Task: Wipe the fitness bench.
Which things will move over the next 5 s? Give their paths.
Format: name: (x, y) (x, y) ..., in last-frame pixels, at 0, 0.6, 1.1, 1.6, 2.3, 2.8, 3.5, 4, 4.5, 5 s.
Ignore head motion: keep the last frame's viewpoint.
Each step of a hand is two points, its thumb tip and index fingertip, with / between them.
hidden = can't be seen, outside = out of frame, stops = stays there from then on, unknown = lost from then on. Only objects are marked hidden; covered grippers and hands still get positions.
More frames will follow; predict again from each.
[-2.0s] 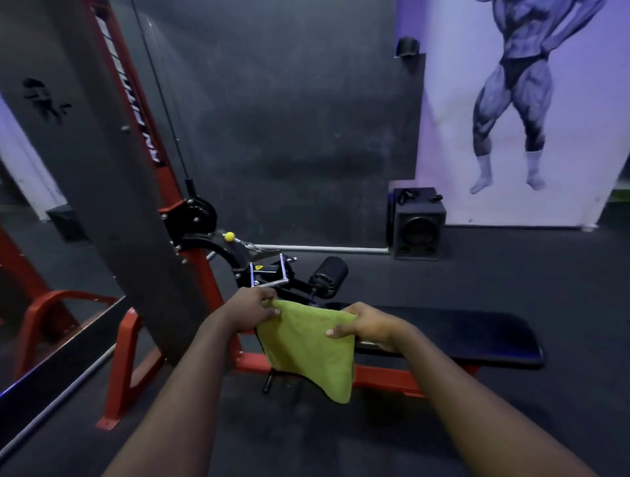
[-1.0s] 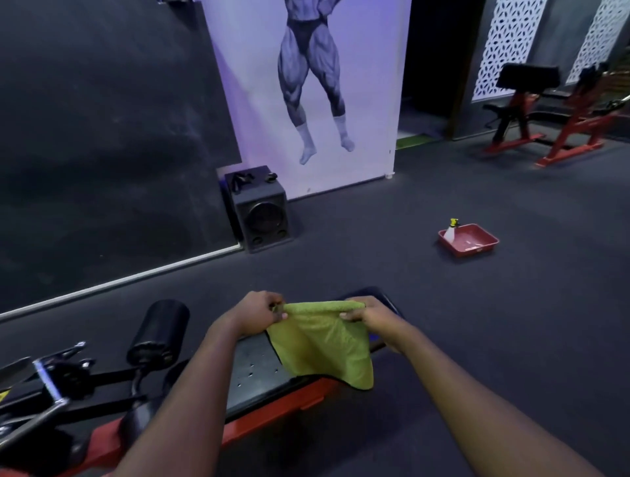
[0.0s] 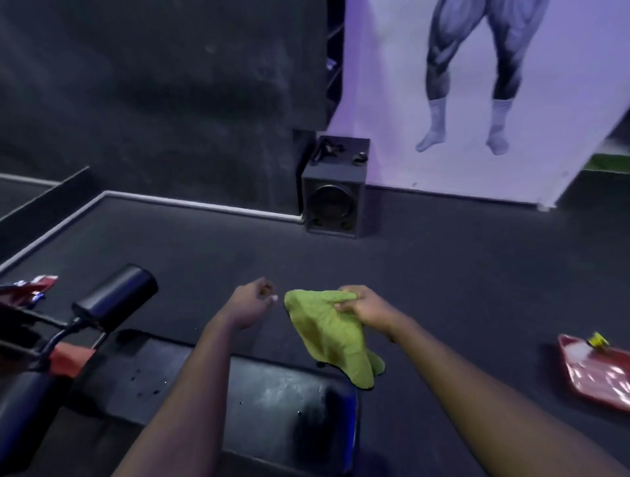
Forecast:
lime green microfiber cloth: (331, 330) (331, 282) (296, 322) (315, 374) (319, 392) (315, 410) (321, 432) (335, 395) (316, 451) (272, 436)
left hand: (273, 297)/(269, 292) (269, 323)/(265, 327) (297, 409)/(294, 413) (369, 408)/(363, 413) (358, 458)/(347, 460) (370, 451)/(360, 457) (386, 442)/(381, 455) (394, 443)/(388, 454) (381, 445)/(375, 455) (362, 443)/(353, 450)
right hand: (338, 308)/(338, 308) (320, 267)/(320, 266) (284, 319)/(281, 323) (341, 352)/(332, 375) (349, 397)/(342, 431) (348, 420)/(348, 446) (358, 436)/(359, 460) (358, 388)/(365, 404) (352, 458)/outside (304, 451)/(296, 475)

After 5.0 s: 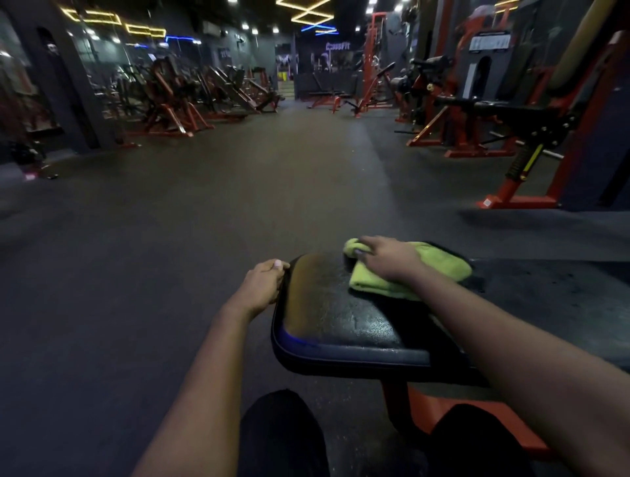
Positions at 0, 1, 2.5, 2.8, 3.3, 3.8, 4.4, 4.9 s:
lime green microfiber cloth: (406, 269) (376, 302) (326, 295) (335, 297) (334, 309) (330, 267) (365, 290) (406, 315)
left hand: (278, 260)/(290, 268) (282, 254)/(295, 266) (295, 234)/(298, 265) (320, 274)/(299, 264) (270, 252)/(280, 256) (259, 236)/(269, 242) (277, 247)/(287, 254) (312, 244)/(321, 254)
right hand: (354, 250)/(358, 241) (320, 285)/(321, 273) (284, 276)/(309, 256) (337, 270)/(335, 256) (284, 331)/(285, 270) (291, 250)/(304, 245) (311, 277)/(321, 272) (351, 286)/(365, 284)

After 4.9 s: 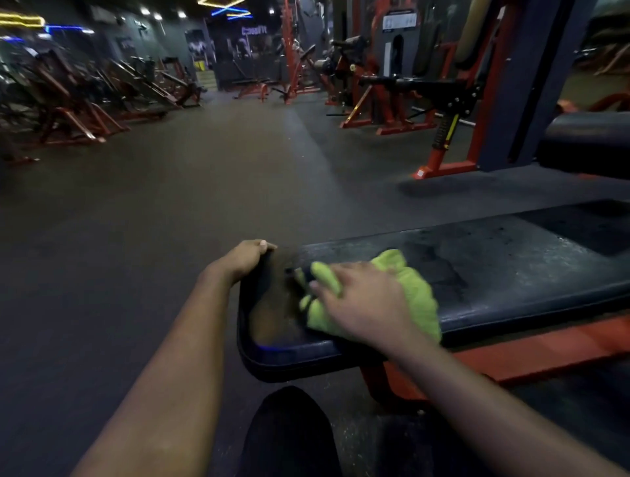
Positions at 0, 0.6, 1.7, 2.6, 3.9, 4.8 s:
lime green microfiber cloth: (372, 298) (383, 311) (344, 252) (388, 300) (382, 318) (479, 289)
left hand: (264, 243)/(275, 251) (262, 241)/(276, 250) (246, 237)/(264, 247) (249, 230)/(273, 252) (260, 229)/(268, 256) (349, 223)/(334, 233)
right hand: (313, 281)/(327, 274) (324, 290)/(344, 282) (298, 236)/(309, 231) (338, 282)/(349, 271) (334, 293)/(356, 288) (418, 261)/(435, 257)

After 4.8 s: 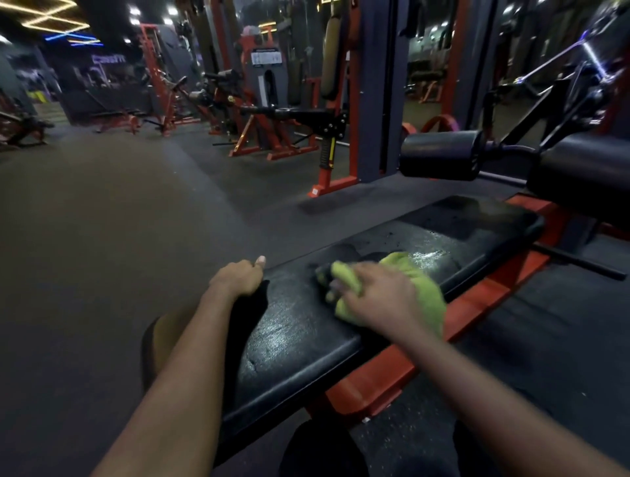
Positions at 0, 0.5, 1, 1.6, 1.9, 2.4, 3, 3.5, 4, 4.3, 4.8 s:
lime green microfiber cloth: (389, 292) (404, 257) (377, 239) (336, 271) (318, 254) (319, 203) (310, 300) (289, 288) (240, 302) (232, 305) (242, 374)
left hand: (260, 256)/(246, 268) (260, 259)/(245, 271) (247, 263)/(246, 274) (291, 251)/(292, 255) (269, 243)/(279, 215) (265, 190)/(267, 184) (193, 282)/(189, 295) (161, 306)/(178, 308) (120, 306)/(140, 305) (119, 312)/(138, 314) (178, 291)/(191, 305)
right hand: (334, 281)/(347, 271) (358, 243)/(372, 240) (336, 227)/(342, 223) (340, 260)/(370, 257) (331, 232)/(332, 206) (337, 176)/(328, 155) (278, 310)/(282, 265) (252, 282)/(259, 265) (199, 305)/(202, 285) (201, 304)/(202, 281) (218, 385)/(205, 362)

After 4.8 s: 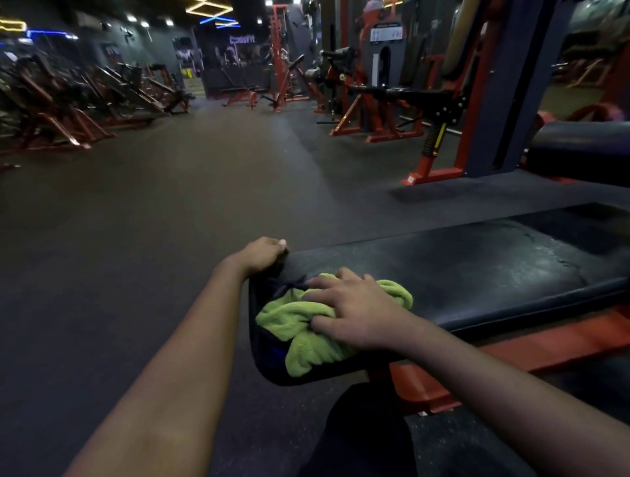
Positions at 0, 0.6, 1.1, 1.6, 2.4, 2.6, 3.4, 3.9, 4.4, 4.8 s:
lime green microfiber cloth: (327, 321) (365, 316) (467, 297) (546, 282) (565, 232) (548, 229) (515, 229) (475, 238) (450, 255) (388, 294)
left hand: (281, 243)/(287, 257) (289, 236)/(283, 254) (356, 234)/(340, 235) (401, 218)/(382, 229) (439, 223)/(418, 239) (436, 225)/(415, 241) (389, 225)/(373, 232) (343, 231)/(335, 234) (302, 239)/(302, 246) (278, 232)/(288, 253)
right hand: (308, 322)/(297, 303) (338, 305)/(338, 283) (438, 279)/(452, 266) (491, 257)/(526, 244) (519, 213)/(536, 206) (506, 221)/(514, 208) (476, 219)/(481, 221) (437, 225)/(452, 230) (415, 238)/(428, 238) (355, 287)/(358, 270)

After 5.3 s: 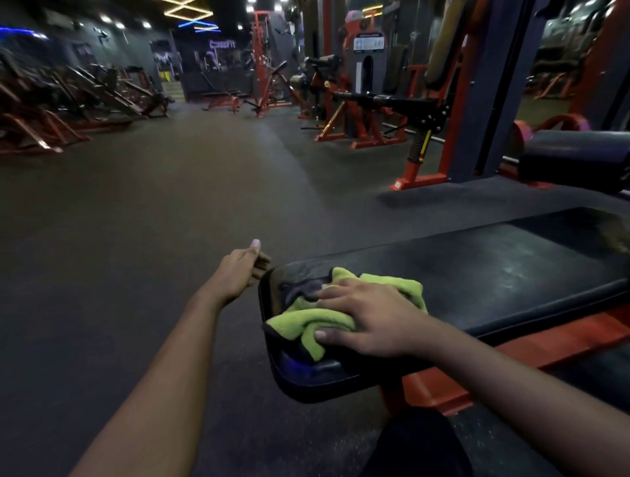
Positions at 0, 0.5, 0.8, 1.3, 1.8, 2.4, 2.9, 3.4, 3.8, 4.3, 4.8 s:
lime green microfiber cloth: (345, 310) (342, 320) (398, 288) (377, 266) (361, 275) (489, 289) (580, 286) outside outside outside outside
left hand: (257, 241)/(270, 265) (274, 236)/(285, 266) (270, 241)/(282, 261) (246, 250)/(262, 274) (253, 242)/(269, 266) (326, 232)/(326, 257) (399, 234)/(387, 240) (456, 227)/(442, 238) (488, 217)/(467, 227) (489, 224)/(475, 228) (620, 193)/(625, 150)
right hand: (314, 331)/(308, 304) (302, 346)/(305, 325) (358, 271)/(367, 264) (341, 255)/(350, 245) (328, 273)/(333, 254) (449, 264)/(472, 263) (540, 254)/(561, 256) (596, 241)/(618, 243) (602, 232)/(618, 231) (593, 216)/(609, 222) outside

